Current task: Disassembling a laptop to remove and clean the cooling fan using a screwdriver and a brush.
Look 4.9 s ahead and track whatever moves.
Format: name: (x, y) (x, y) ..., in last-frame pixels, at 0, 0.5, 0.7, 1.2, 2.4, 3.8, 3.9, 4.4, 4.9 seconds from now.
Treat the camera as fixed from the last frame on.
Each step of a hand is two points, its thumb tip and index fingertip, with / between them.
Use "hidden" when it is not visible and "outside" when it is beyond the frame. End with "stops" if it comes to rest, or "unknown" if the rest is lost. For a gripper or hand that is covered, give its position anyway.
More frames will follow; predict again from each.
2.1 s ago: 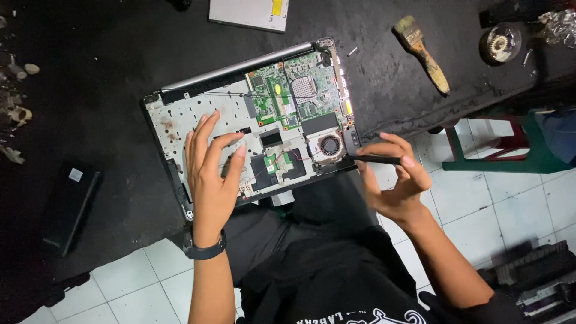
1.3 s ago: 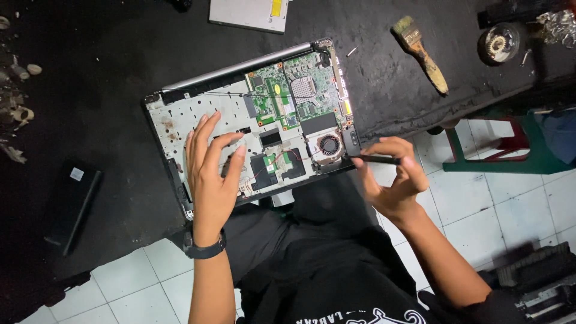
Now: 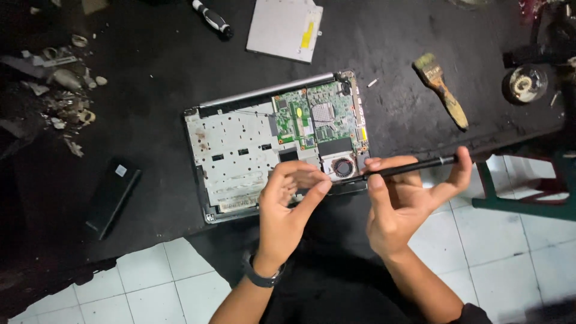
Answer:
black precision screwdriver: (403, 168) (427, 161) (420, 175) (416, 174) (410, 186) (335, 189) (333, 189) (339, 184) (341, 184)
left hand: (326, 184)/(315, 171) (301, 69)/(287, 52) (286, 36)/(280, 19) (274, 37)/(273, 16) (250, 47)/(272, 28) (331, 199)/(323, 150) stops
right hand: (377, 174)/(459, 155) (399, 163)/(476, 151) (398, 178)/(462, 165) (392, 178)/(458, 165) (386, 189)/(451, 173) (327, 191)/(341, 191) (326, 192)/(332, 193) (332, 186)/(356, 178) (332, 188)/(355, 181)

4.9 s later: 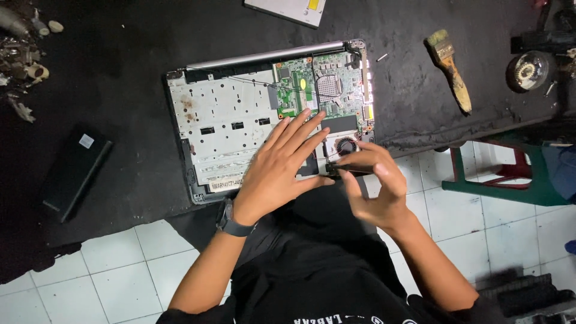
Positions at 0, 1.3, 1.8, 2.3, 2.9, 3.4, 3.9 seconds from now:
black precision screwdriver: (355, 167) (383, 150) (375, 142) (374, 148) (373, 150) (391, 147) (422, 174)
left hand: (333, 184)/(331, 130) (326, 166)/(325, 153) (307, 145)/(303, 141) (283, 12)/(277, 13) outside (311, 46)/(317, 37) (348, 153)/(346, 135)
right hand: (340, 171)/(376, 165) (357, 155)/(437, 138) (352, 150)/(426, 125) (351, 155)/(411, 133) (350, 156)/(409, 136) (375, 149)/(442, 125) (405, 178)/(467, 159)

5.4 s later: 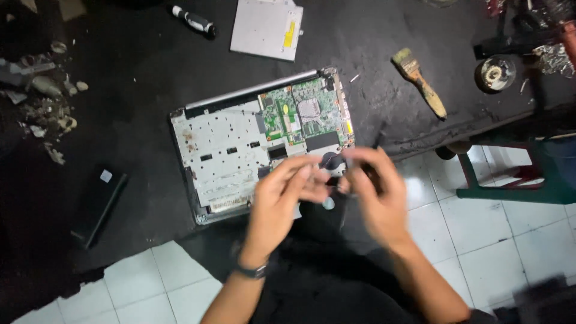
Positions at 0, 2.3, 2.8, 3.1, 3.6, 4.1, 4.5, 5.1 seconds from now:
laptop cooling fan: (331, 164) (164, 317) (164, 317) (164, 317) (188, 311) outside hidden hidden
left hand: (305, 171)/(320, 159) (254, 233)/(250, 234) (282, 231)/(272, 229) (277, 224)/(267, 223) (285, 218)/(270, 216) (262, 240)/(258, 244) (260, 239)/(254, 241) (269, 238)/(266, 239)

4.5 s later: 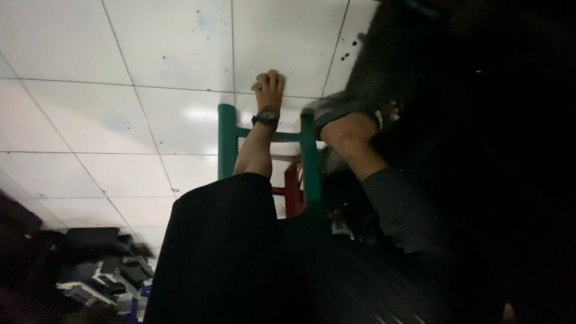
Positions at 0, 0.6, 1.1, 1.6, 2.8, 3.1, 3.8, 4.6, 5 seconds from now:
left hand: (275, 84)/(277, 76) (271, 98)/(270, 89) (238, 73)/(230, 67) (360, 119)/(347, 113) outside outside outside outside outside
right hand: (327, 128)/(340, 125) (325, 128)/(347, 126) (384, 190)/(389, 183) unknown

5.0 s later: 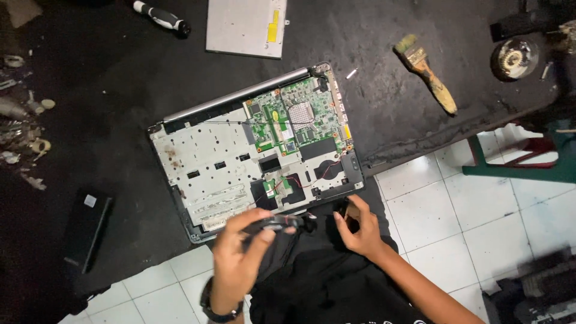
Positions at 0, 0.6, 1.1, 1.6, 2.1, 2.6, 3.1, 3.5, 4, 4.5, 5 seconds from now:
black precision screwdriver: (345, 209) (349, 207) (352, 206) (412, 194) (411, 183) (362, 185) (359, 190) (370, 203) (383, 212) (392, 219) (393, 228)
laptop cooling fan: (275, 224) (258, 173) (250, 179) (259, 192) (286, 201) (310, 222) (319, 222) (326, 222) (305, 208) (298, 180) (310, 177)
left hand: (270, 231)/(264, 212) (262, 193)/(266, 175) (256, 198)/(252, 171) (265, 212)/(251, 186) (291, 222)/(278, 197) (310, 242)/(299, 218) (319, 245)/(305, 218) (325, 250)/(320, 211) (290, 216)/(296, 195) (287, 179)/(301, 167) (323, 192)/(318, 168)
right hand: (338, 215)/(347, 196) (338, 215)/(347, 195) (344, 214)/(354, 193) (400, 195)/(432, 179) (407, 179)/(446, 155) (352, 201)/(338, 187) (344, 210)/(341, 211) (357, 215)/(354, 214) (375, 196)/(364, 195) (375, 218)/(371, 219) (376, 228)/(373, 230)

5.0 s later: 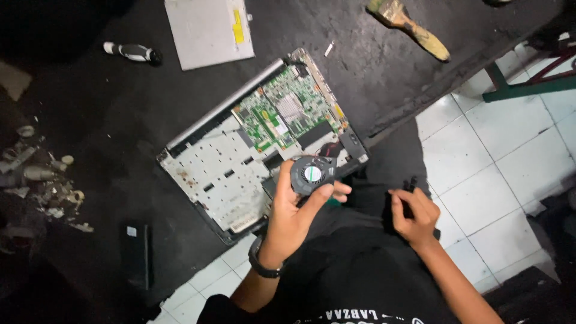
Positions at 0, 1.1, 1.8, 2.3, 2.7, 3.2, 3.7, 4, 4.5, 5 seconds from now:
black precision screwdriver: (412, 187) (390, 185) (394, 191) (388, 187) (396, 186) (370, 86) (356, 102) stops
laptop cooling fan: (312, 174) (328, 216) (306, 228) (304, 204) (288, 203) (253, 195) (245, 198) (241, 196) (250, 191) (257, 189)
wooden-handled paintbrush: (409, 27) (409, 27) (409, 27) (409, 27) (409, 27) (409, 27) (408, 26) (410, 24) (433, 29) (409, 93)
left hand: (327, 186)/(318, 163) (335, 221)/(325, 216) (276, 232)/(333, 206) (297, 208)/(298, 180) (290, 210)/(289, 179) (277, 199)/(256, 176) (271, 201)/(245, 184) (268, 201)/(235, 188) (275, 201)/(226, 171) (278, 202)/(238, 175)
right hand: (395, 193)/(392, 195) (377, 192)/(374, 197) (380, 196)/(376, 198) (375, 192)/(371, 194) (380, 192)/(375, 194) (372, 98)/(373, 57) (418, 45)/(443, 26) (417, 42)/(437, 34) (455, 41)/(453, 28) (449, 84)/(421, 83)

